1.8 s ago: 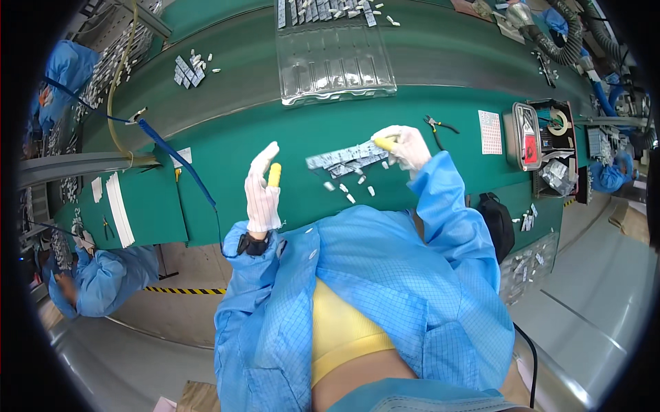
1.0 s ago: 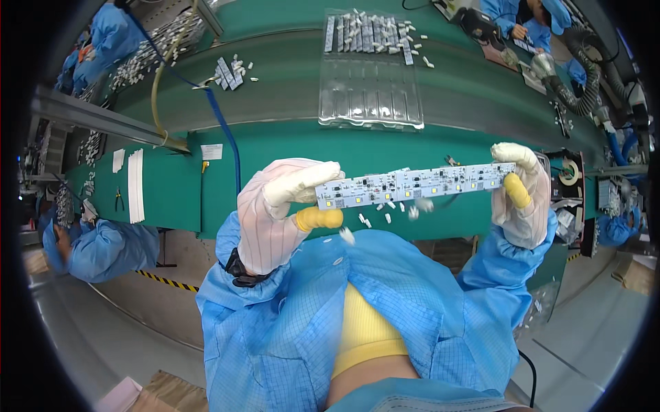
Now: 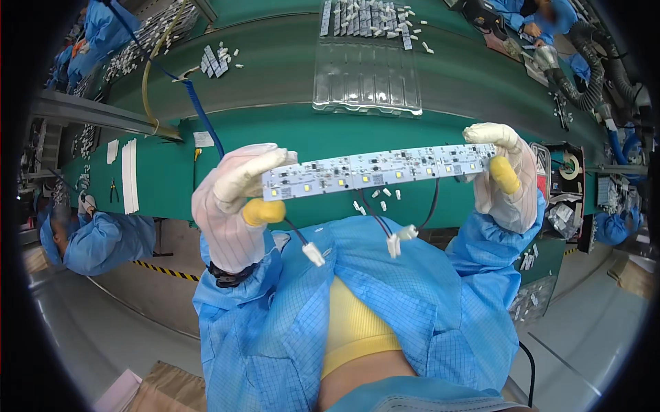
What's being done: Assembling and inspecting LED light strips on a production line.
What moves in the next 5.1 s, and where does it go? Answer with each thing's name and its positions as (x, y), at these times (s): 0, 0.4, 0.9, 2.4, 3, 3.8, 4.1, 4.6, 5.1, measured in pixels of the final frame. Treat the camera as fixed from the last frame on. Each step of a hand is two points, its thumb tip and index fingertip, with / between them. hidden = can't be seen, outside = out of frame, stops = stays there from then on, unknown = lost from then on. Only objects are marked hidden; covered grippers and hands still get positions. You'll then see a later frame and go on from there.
LED strip with wire connectors: (379, 169) (375, 167) (371, 156) (368, 147) (375, 139) (371, 150) (367, 137) (318, 127) (293, 146)
left hand: (283, 201)/(275, 153) (264, 182)/(262, 145) (259, 142)/(264, 125) (282, 158)/(274, 123) (273, 167)/(297, 137) (269, 135)/(274, 116) (254, 144)/(268, 130) (270, 124)/(279, 122) (300, 132)/(299, 115)
right hand: (499, 161)/(471, 133) (476, 172)/(463, 139) (471, 186)/(449, 150) (478, 147)/(456, 122) (469, 121)/(443, 107) (452, 155)/(437, 157) (479, 125)/(442, 150) (389, 146)/(388, 122) (398, 160)/(400, 150)

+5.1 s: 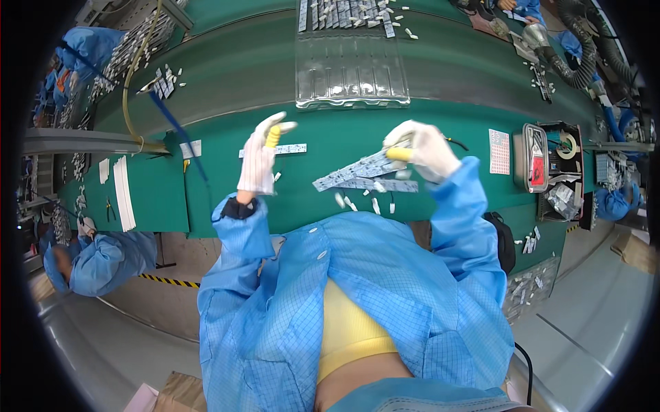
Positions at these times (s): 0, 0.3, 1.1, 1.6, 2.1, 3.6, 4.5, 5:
LED strip with wire connectors: (358, 169) (373, 153) (364, 172) (351, 176) (344, 176) (342, 158) (332, 152) (330, 151)
left hand: (284, 135)/(282, 116) (320, 193)/(312, 131) (299, 211)/(277, 160) (254, 197)/(248, 158) (230, 186)/(229, 147) (272, 205)/(257, 150) (244, 167)/(231, 129) (232, 156)/(227, 123)
right hand: (388, 155)/(389, 144) (440, 136)/(445, 121) (492, 148)/(462, 115) (479, 172)/(448, 133) (451, 175)/(440, 136) (450, 130)/(432, 103) (450, 156)/(429, 121) (438, 164)/(415, 126)

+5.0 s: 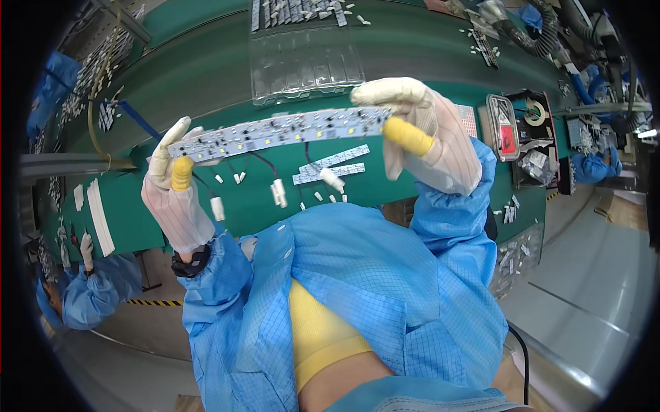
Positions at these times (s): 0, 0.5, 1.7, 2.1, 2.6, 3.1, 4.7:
LED strip with wire connectors: (278, 131) (293, 119) (233, 143) (238, 143) (238, 143) (238, 143) hidden
LED strip with wire connectors: (334, 160) (334, 160) (334, 160) (329, 161) (256, 142) (216, 184) (308, 139)
left hand: (186, 150)/(182, 121) (208, 147)/(213, 135) (200, 145)/(202, 142) (215, 150)/(209, 139) (203, 144)/(252, 118) (253, 196)/(235, 149) (190, 182)/(179, 141)
right hand: (386, 125)/(362, 95) (405, 103)/(376, 95) (355, 163)/(352, 147) (358, 171)/(355, 158) (389, 120)/(393, 106) (435, 107)/(414, 79) (410, 135)/(387, 102)

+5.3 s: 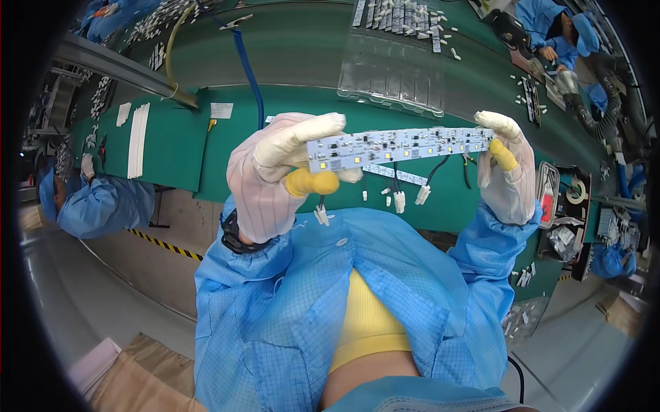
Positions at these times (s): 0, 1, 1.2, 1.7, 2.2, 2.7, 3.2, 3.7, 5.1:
LED strip with wire connectors: (402, 145) (392, 139) (385, 136) (379, 137) (383, 134) (389, 136) (386, 134) (320, 112) hidden
LED strip with wire connectors: (395, 174) (395, 174) (395, 174) (395, 174) (395, 174) (395, 174) (395, 174) (395, 174) (417, 142)
left hand: (337, 165)/(326, 115) (319, 151)/(316, 107) (302, 147)/(298, 104) (294, 107)/(294, 86) (294, 163)/(288, 101) (292, 111)/(299, 108) (279, 112)/(291, 113) (285, 100)/(291, 94) (337, 139)/(346, 116)
right hand: (496, 136)/(478, 114) (490, 147)/(475, 122) (487, 150)/(472, 122) (476, 181)/(457, 136) (483, 142)/(461, 112) (484, 146)/(462, 151) (504, 147)/(461, 155) (411, 163)/(417, 141) (524, 153)/(502, 127)

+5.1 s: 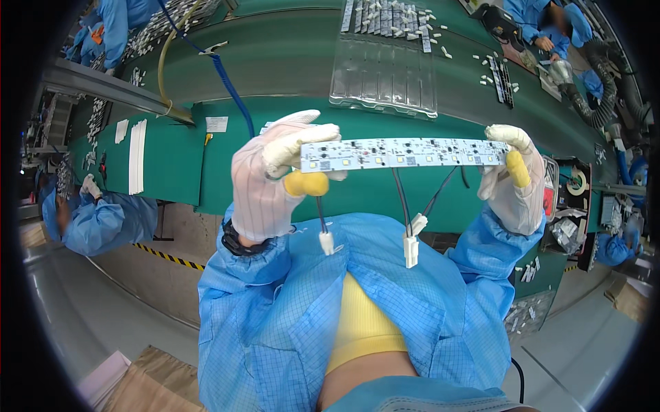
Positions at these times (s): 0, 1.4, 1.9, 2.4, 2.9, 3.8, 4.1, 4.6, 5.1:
LED strip with wire connectors: (405, 152) (382, 144) (383, 146) (373, 142) (375, 139) (367, 127) (378, 137) (377, 118) (303, 119)
left hand: (324, 156)/(331, 132) (294, 143)/(285, 104) (318, 170)/(309, 114) (307, 162)/(298, 108) (285, 111)/(285, 90) (292, 147)/(300, 120) (282, 111)/(288, 106) (290, 112)/(297, 92) (274, 112)/(271, 101)
right hand: (516, 154)/(492, 129) (485, 158)/(475, 127) (481, 135)/(465, 113) (472, 138)/(458, 116) (474, 178)/(449, 139) (472, 129)/(445, 104) (480, 165)/(451, 147) (456, 129)/(436, 123) (402, 147)/(401, 134)

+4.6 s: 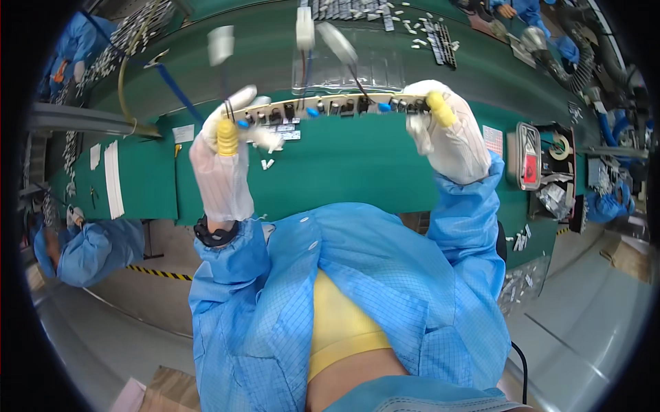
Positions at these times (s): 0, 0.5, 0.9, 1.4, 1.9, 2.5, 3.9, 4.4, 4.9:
LED strip with wire connectors: (284, 136) (284, 136) (265, 54) (239, 40) stops
LED strip with wire connectors: (284, 129) (284, 129) (258, 55) (233, 42) stops
LED strip with wire connectors: hidden (270, 124) (248, 65) (224, 44) stops
LED strip with wire connectors: (330, 106) (267, 109) (244, 53) (216, 50) stops
bunch of LED strips: (440, 43) (440, 43) (440, 43) (430, 30) (433, 46) (359, 164) stops
LED strip with wire connectors: hidden hidden hidden hidden hidden (348, 135) (375, 144) (372, 143) (342, 143)
left hand: (239, 115)/(245, 92) (238, 112)/(234, 102) (251, 87)/(234, 80) (276, 109)/(265, 93) (298, 129)/(295, 106) (278, 156)/(278, 133) (298, 184)/(283, 136) (285, 183)/(272, 136) (245, 157)/(236, 124)
right hand: (420, 105)/(399, 101) (371, 130)/(368, 116) (387, 132)/(385, 128) (409, 59)/(437, 42) (425, 70)/(425, 63) (385, 155)/(369, 128) (471, 118)/(460, 95) (482, 129)/(464, 95) (476, 143)/(443, 108)

